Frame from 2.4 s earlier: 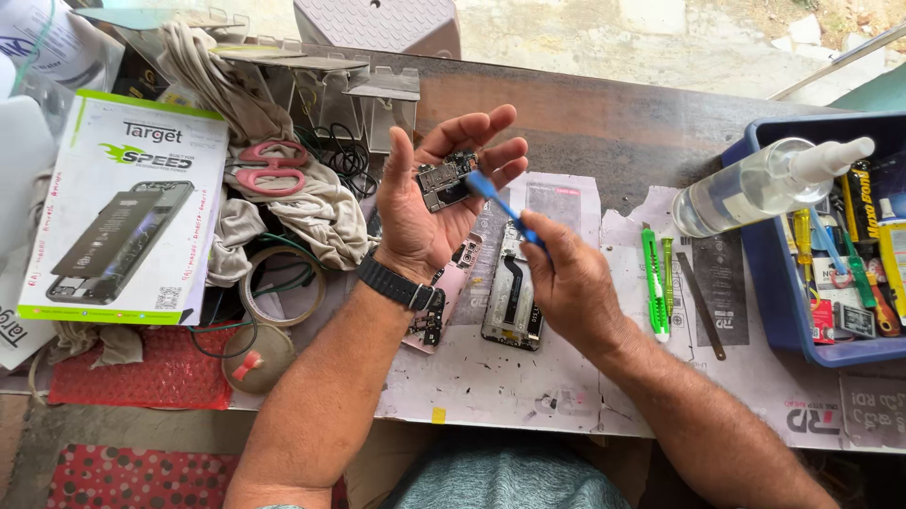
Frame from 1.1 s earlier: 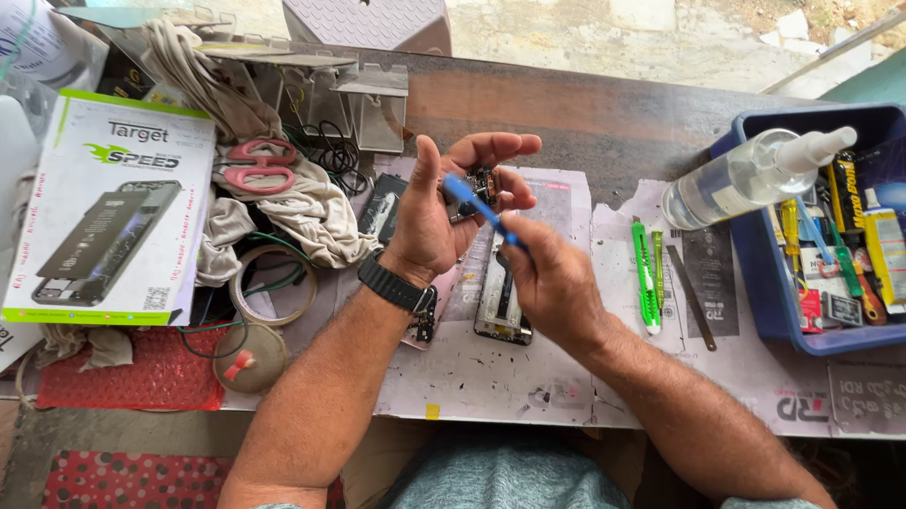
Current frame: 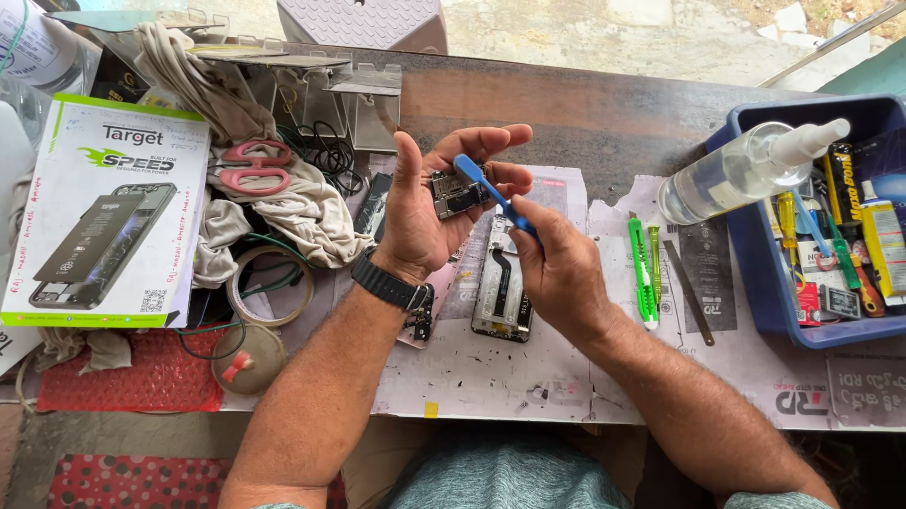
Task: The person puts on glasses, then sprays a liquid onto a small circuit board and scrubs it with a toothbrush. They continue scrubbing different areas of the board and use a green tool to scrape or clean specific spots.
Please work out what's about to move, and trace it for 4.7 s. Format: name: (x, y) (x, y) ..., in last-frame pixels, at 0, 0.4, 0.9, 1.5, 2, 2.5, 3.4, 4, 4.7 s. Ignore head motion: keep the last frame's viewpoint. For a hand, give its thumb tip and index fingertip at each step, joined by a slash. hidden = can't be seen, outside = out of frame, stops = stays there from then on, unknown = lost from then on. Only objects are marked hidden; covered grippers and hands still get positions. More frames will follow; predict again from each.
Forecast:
small phone circuit board: (459, 192) (453, 189) (458, 191) (446, 178) (430, 168) (446, 178) (461, 189) (446, 178) (447, 184)
blue toothbrush: (510, 211) (500, 218) (540, 197) (529, 195) (505, 218) (518, 200) (497, 218) (487, 237) (516, 211)
left hand: (391, 139)/(501, 140) (379, 134)/(494, 133) (383, 139)/(496, 140) (369, 123)/(481, 120) (342, 117)/(458, 109) (371, 118)/(486, 117) (381, 135)/(501, 134) (359, 126)/(478, 123) (367, 129)/(484, 129)
right hand: (510, 236)/(511, 205) (512, 241)/(515, 213) (545, 217)/(544, 188) (534, 219)/(534, 188) (518, 236)/(518, 205) (522, 226)/(525, 194) (506, 240)/(507, 211) (499, 253)/(500, 225) (522, 229)/(529, 198)

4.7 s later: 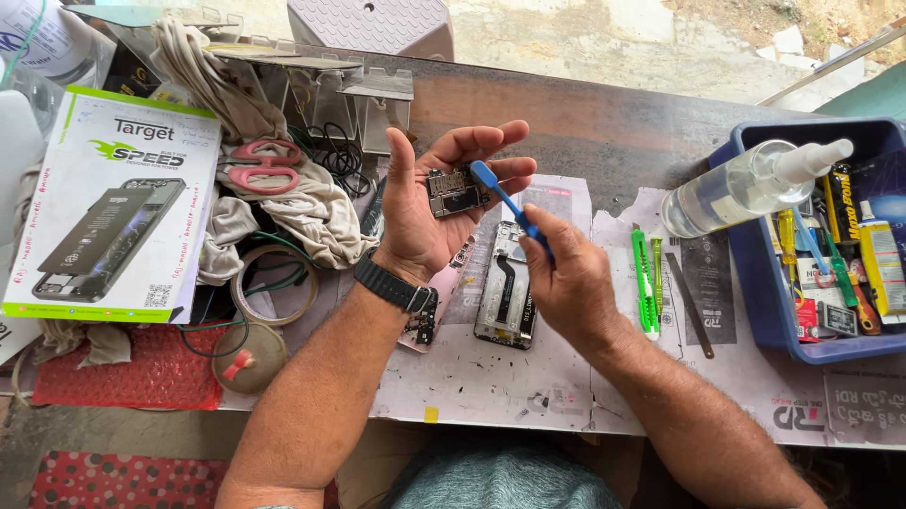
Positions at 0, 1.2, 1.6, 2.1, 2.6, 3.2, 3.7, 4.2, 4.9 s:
small phone circuit board: (456, 189) (515, 207) (475, 203) (515, 225) (488, 217) (451, 186) (445, 187) (470, 202) (466, 197)
blue toothbrush: (521, 218) (557, 210) (535, 220) (563, 219) (549, 217) (520, 229) (513, 231) (524, 225) (518, 220)
left hand: (380, 133)/(494, 136) (481, 178)/(520, 158) (384, 144)/(472, 150) (446, 166)/(512, 170) (433, 160)/(499, 170) (387, 128)/(474, 138) (375, 127)/(467, 136) (410, 139)/(503, 156) (405, 139)/(506, 152)
right hand: (527, 235)/(534, 205) (536, 223)/(530, 235) (533, 239)/(520, 229) (526, 240)/(540, 226) (528, 238)/(522, 217) (516, 252)/(519, 214) (519, 248)/(515, 210) (526, 242)/(524, 203) (518, 245)/(516, 207)

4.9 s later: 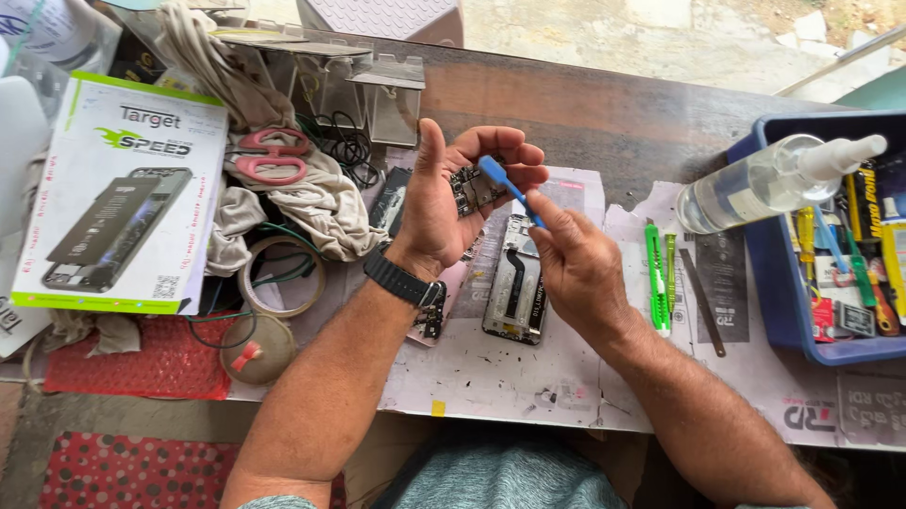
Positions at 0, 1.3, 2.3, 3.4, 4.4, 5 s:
blue toothbrush: (529, 211) (504, 226) (506, 232) (508, 231) (515, 220) (513, 221)
left hand: (416, 126)/(519, 141) (394, 121)/(513, 129) (398, 119)/(509, 128) (404, 128)/(514, 139) stops
right hand: (529, 237)/(528, 198) (521, 242)/(512, 207) (519, 246)/(512, 212) (518, 245)/(512, 209) (519, 245)/(515, 206) (522, 244)/(518, 205)

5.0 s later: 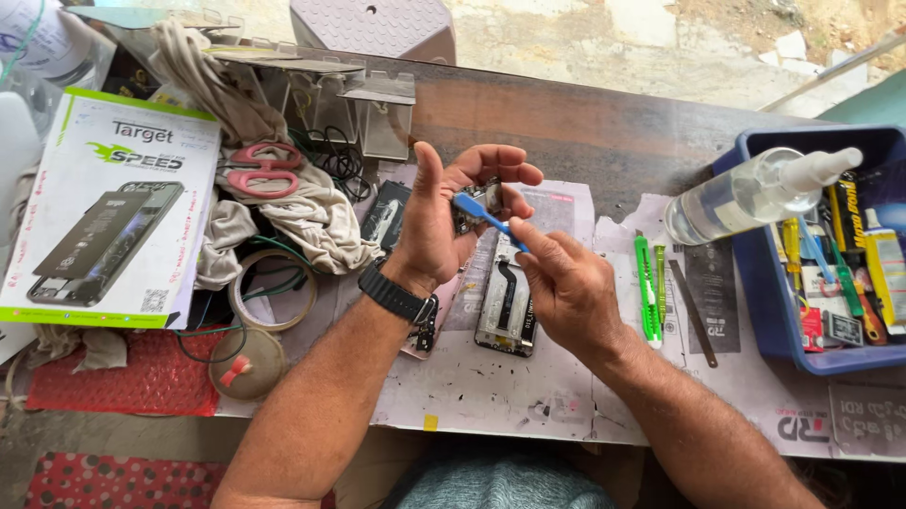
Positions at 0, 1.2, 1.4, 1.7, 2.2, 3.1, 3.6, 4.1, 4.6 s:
small phone circuit board: (477, 204) (474, 203) (476, 211) (472, 209) (470, 209) (453, 188) stops
blue toothbrush: (511, 233) (513, 240) (507, 239) (509, 235) (512, 234) (496, 259) (495, 257) (494, 256) (502, 252)
left hand: (408, 147)/(517, 157) (405, 148)/(510, 157) (409, 152)/(516, 163) (404, 151)/(513, 160) (403, 147)/(513, 156) (356, 133)/(475, 134) (355, 133)/(477, 134) (352, 135)/(472, 134) (348, 136)/(468, 131)
right hand: (520, 256)/(516, 218) (519, 260)/(514, 224) (514, 256)/(512, 220) (515, 256)/(511, 223) (517, 258)/(514, 223) (503, 275)/(495, 241) (504, 270)/(498, 235) (508, 271)/(498, 238) (513, 262)/(505, 229)

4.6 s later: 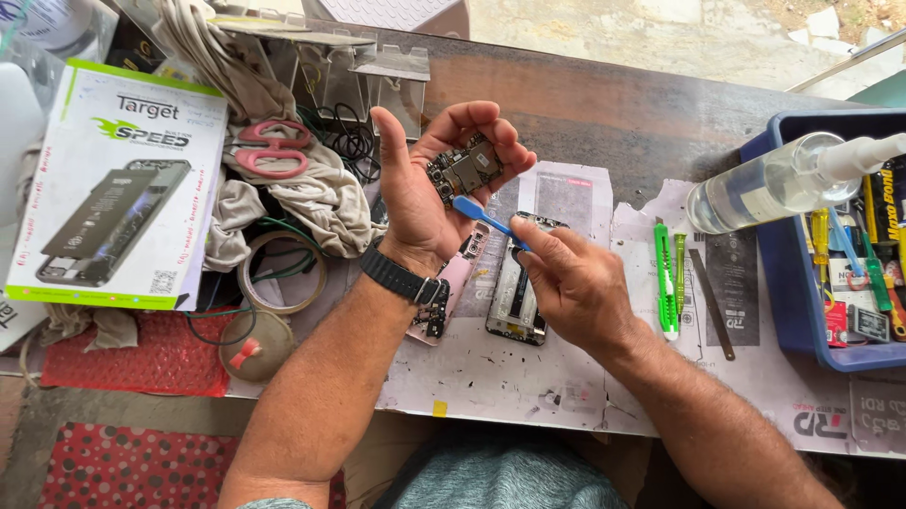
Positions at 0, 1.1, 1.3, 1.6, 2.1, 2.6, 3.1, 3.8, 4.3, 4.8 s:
small phone circuit board: (464, 171) (458, 166) (457, 164) (456, 167) (476, 179) (492, 190) (490, 192) (495, 191) (472, 173) (470, 174)
blue toothbrush: (515, 239) (557, 208) (572, 205) (548, 215) (537, 220) (540, 214) (543, 212) (530, 220) (513, 232) (538, 216)
left hand: (361, 114)/(486, 111) (361, 111)/(477, 110) (359, 110)/(475, 109) (360, 112)/(475, 111) (389, 120)/(506, 123) (419, 130)/(532, 144) (415, 128)/(534, 140) (420, 129)/(538, 142) (383, 109)/(507, 114) (381, 110)/(502, 115)
right hand: (526, 249)/(520, 215) (557, 221)/(559, 188) (566, 217)/(568, 183) (545, 230)/(543, 194) (540, 237)/(539, 201) (543, 235)/(541, 203) (545, 232)/(546, 197) (531, 243)/(529, 206) (520, 253)/(513, 215) (541, 232)/(543, 196)

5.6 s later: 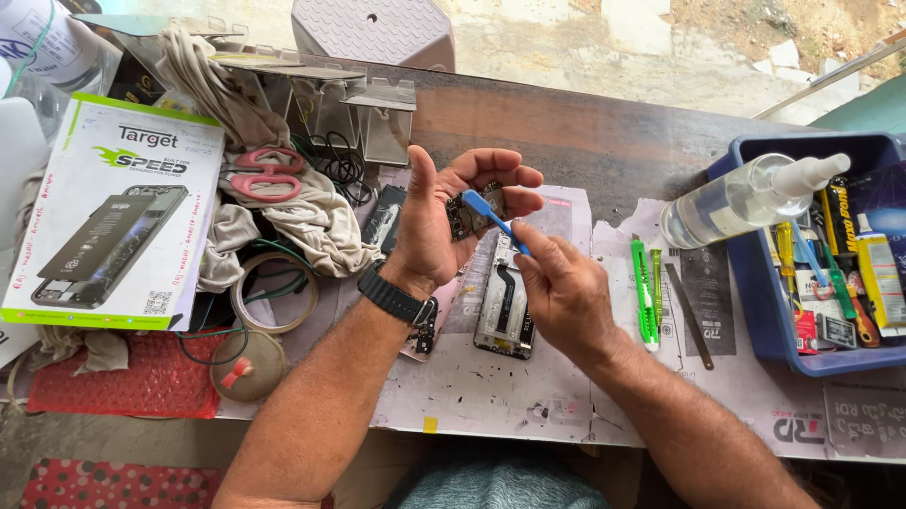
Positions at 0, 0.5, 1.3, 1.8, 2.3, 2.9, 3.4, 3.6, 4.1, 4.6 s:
small phone circuit board: (476, 211) (472, 207) (443, 192) (450, 195) (473, 214) (447, 193) (463, 208) (444, 193) stops
blue toothbrush: (517, 240) (524, 236) (524, 237) (524, 231) (534, 227) (519, 244) (522, 238) (518, 242) stops
left hand: (402, 152)/(513, 158) (394, 149)/(510, 155) (350, 139)/(465, 132) (362, 138)/(478, 137) (403, 151)/(509, 164) (356, 141)/(467, 140) (386, 149)/(491, 155) (361, 142)/(466, 141) stops

